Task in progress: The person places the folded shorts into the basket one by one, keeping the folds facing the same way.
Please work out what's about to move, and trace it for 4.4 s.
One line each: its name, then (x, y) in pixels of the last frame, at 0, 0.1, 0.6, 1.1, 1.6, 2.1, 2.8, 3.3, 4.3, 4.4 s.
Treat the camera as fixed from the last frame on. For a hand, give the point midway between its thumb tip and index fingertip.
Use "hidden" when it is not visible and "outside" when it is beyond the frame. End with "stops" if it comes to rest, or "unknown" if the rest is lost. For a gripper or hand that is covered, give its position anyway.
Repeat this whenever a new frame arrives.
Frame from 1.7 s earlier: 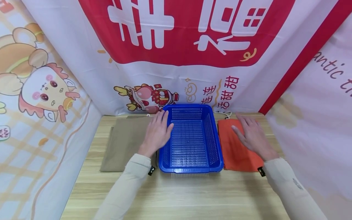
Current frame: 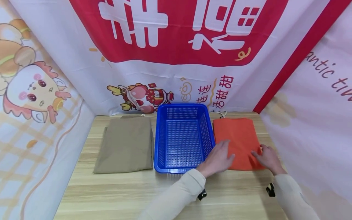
folded orange shorts: (237, 143) (237, 143) (237, 143) (241, 146) (244, 151) (244, 151) (245, 156) (245, 158) (251, 151) (252, 149)
left hand: (230, 146) (232, 147) (236, 150) (233, 157) (227, 159) (224, 158) (223, 161) (228, 161) (234, 148) (234, 146)
right hand: (253, 149) (253, 149) (252, 154) (255, 160) (257, 167) (258, 155) (257, 155) (254, 154) (261, 143) (261, 142)

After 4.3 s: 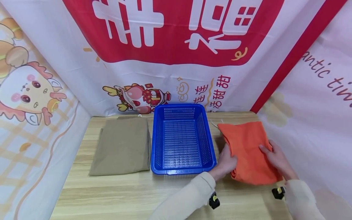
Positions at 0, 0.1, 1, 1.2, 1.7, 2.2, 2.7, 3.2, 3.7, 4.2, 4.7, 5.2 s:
folded orange shorts: (248, 152) (248, 150) (243, 130) (239, 126) (222, 119) (203, 117) (188, 117) (180, 125) (180, 132) (180, 137) (180, 138) (180, 140)
left hand: (232, 149) (232, 146) (223, 126) (219, 123) (201, 114) (182, 112) (168, 113) (161, 120) (162, 128) (165, 135) (165, 137) (162, 136)
right hand: (258, 143) (259, 141) (260, 121) (256, 117) (238, 109) (218, 106) (202, 105) (193, 112) (192, 120) (190, 125) (190, 127) (191, 131)

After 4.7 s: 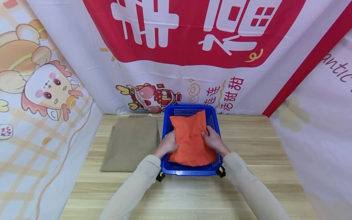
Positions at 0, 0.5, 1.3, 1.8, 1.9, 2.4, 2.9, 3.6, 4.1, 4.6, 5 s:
left hand: (175, 137) (172, 136) (177, 140) (174, 144) (174, 144) (174, 144) (176, 142) (162, 129) (139, 129) (122, 134) (116, 140)
right hand: (200, 128) (202, 133) (202, 142) (204, 149) (204, 150) (204, 150) (201, 147) (199, 144) (190, 148) (181, 151) (179, 152)

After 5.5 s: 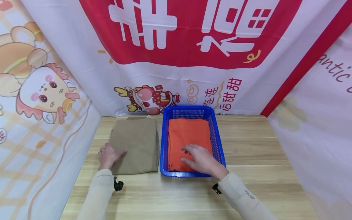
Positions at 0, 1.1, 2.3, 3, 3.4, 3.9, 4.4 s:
folded khaki shorts: (133, 145) (133, 149) (130, 154) stops
left hand: (115, 148) (115, 155) (111, 161) (111, 161) (110, 158) (114, 154) (115, 154)
right hand: (178, 155) (161, 154) (139, 155) (142, 154) (143, 154) (144, 149) (141, 149)

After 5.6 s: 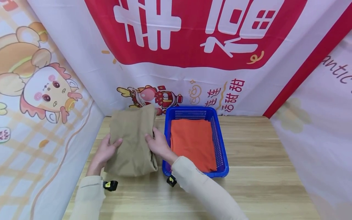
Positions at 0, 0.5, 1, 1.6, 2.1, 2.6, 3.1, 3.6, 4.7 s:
folded khaki shorts: (133, 141) (144, 134) (165, 129) (189, 129) (196, 135) (196, 139) (196, 139) (195, 142) (196, 143)
left hand: (118, 135) (128, 129) (147, 124) (168, 124) (176, 127) (177, 133) (177, 133) (174, 135) (179, 141)
right hand: (144, 130) (159, 124) (180, 119) (204, 120) (212, 126) (211, 131) (209, 131) (210, 135) (207, 141)

